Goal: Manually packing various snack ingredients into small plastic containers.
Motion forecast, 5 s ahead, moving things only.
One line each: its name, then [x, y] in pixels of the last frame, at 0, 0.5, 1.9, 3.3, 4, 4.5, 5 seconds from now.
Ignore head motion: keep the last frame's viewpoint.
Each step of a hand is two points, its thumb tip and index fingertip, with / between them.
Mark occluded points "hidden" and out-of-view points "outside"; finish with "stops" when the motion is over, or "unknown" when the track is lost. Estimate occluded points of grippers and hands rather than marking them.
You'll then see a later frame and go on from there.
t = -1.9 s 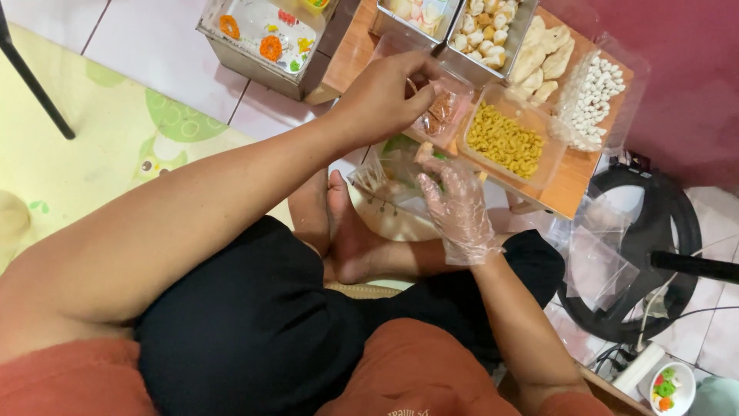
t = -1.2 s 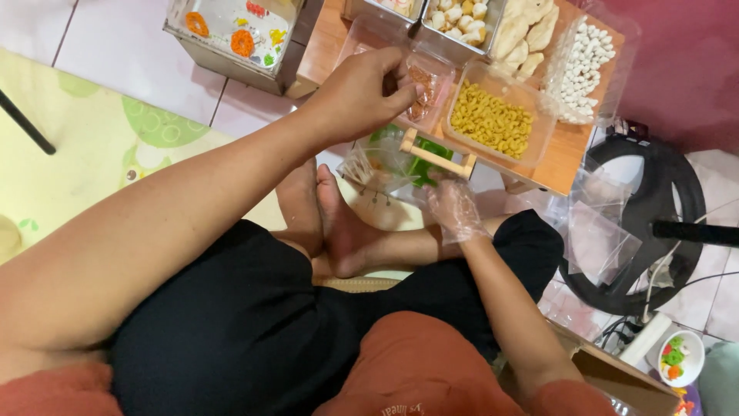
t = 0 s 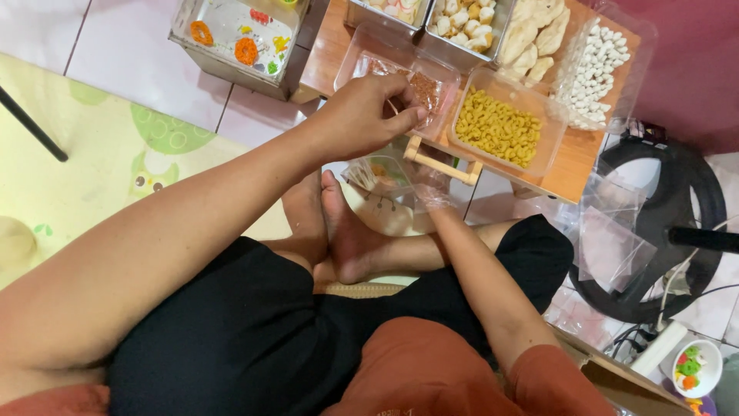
small clear plastic pouch: hidden hidden [475, 169] [479, 160] [470, 163] [477, 159] [488, 147]
left hand: [422, 113]/[408, 120] [423, 114]/[406, 121] [465, 169]/[463, 165] [481, 157]/[471, 154] [469, 159]/[452, 155] [464, 189]/[504, 136] [472, 167]/[482, 139]
right hand: [404, 156]/[428, 138] [430, 148]/[443, 138] [488, 163]/[481, 172] [481, 147]/[496, 145] [464, 184]/[455, 169] [483, 163]/[487, 162] [494, 155]/[497, 165]

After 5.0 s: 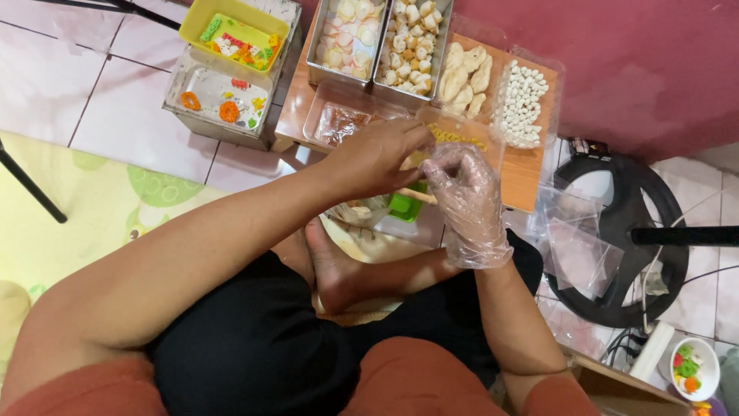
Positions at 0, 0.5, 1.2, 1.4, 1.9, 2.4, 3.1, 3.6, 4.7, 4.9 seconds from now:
small clear plastic pouch: [425, 156] [420, 151] [423, 146] [427, 146] [459, 136] [507, 109] [532, 99] [537, 96] [524, 96] [528, 95]
left hand: [419, 176]/[422, 152] [421, 168]/[415, 146] [430, 168]/[422, 140] [433, 166]/[429, 139] [467, 154]/[464, 126] [506, 124]/[506, 98] [532, 110]/[530, 91] [541, 106]/[535, 91] [523, 106]/[522, 85] [526, 107]/[521, 90]
right hand: [426, 159]/[432, 168] [479, 125]/[488, 113] [505, 116]/[501, 97] [510, 109]/[506, 97] [521, 102]/[524, 92] [554, 88]/[553, 84] [554, 91]/[552, 76] [561, 86]/[563, 74] [533, 103]/[539, 94] [542, 91]/[550, 83]

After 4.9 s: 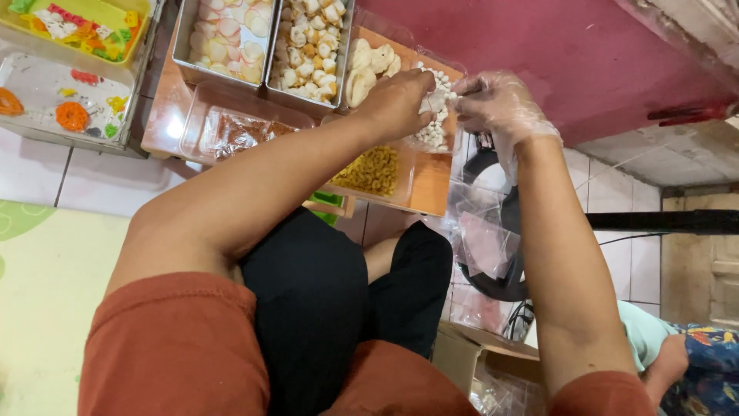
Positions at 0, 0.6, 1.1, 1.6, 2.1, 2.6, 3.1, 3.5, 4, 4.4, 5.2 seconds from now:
small clear plastic pouch: [433, 103] [435, 103] [435, 101] [425, 96] [423, 96] [431, 98] [436, 95] [431, 94] [395, 165] [314, 203] [258, 208]
left hand: [432, 115]/[427, 97] [435, 117]/[431, 100] [435, 117]/[431, 100] [429, 107]/[426, 83] [423, 108]/[416, 92] [431, 111]/[424, 96] [440, 108]/[431, 93] [449, 115]/[440, 74] [391, 144]/[401, 123] [310, 187]/[316, 178] [246, 199]/[243, 208]
right hand: [445, 103]/[453, 94] [448, 96]/[452, 88] [462, 88]/[459, 74] [439, 114]/[430, 111] [450, 99]/[452, 86] [442, 86]/[448, 70] [450, 92]/[454, 88] [443, 93]/[444, 94] [428, 158]/[422, 155] [350, 191]/[350, 171] [278, 197]/[281, 203]

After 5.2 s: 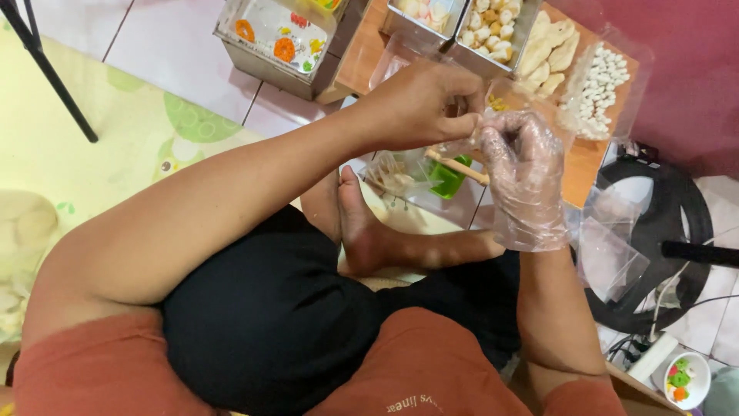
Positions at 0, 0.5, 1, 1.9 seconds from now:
small clear plastic pouch: [473, 133] [451, 97] [461, 101] [539, 195]
clear plastic bag of mixed snack packets: [398, 174] [397, 170] [401, 175] [491, 200]
left hand: [471, 121]/[469, 127] [468, 87]/[467, 82] [480, 93]/[465, 99] [536, 169]/[528, 171]
right hand: [491, 128]/[490, 134] [434, 167]/[427, 154] [433, 192]/[427, 193] [602, 234]/[657, 209]

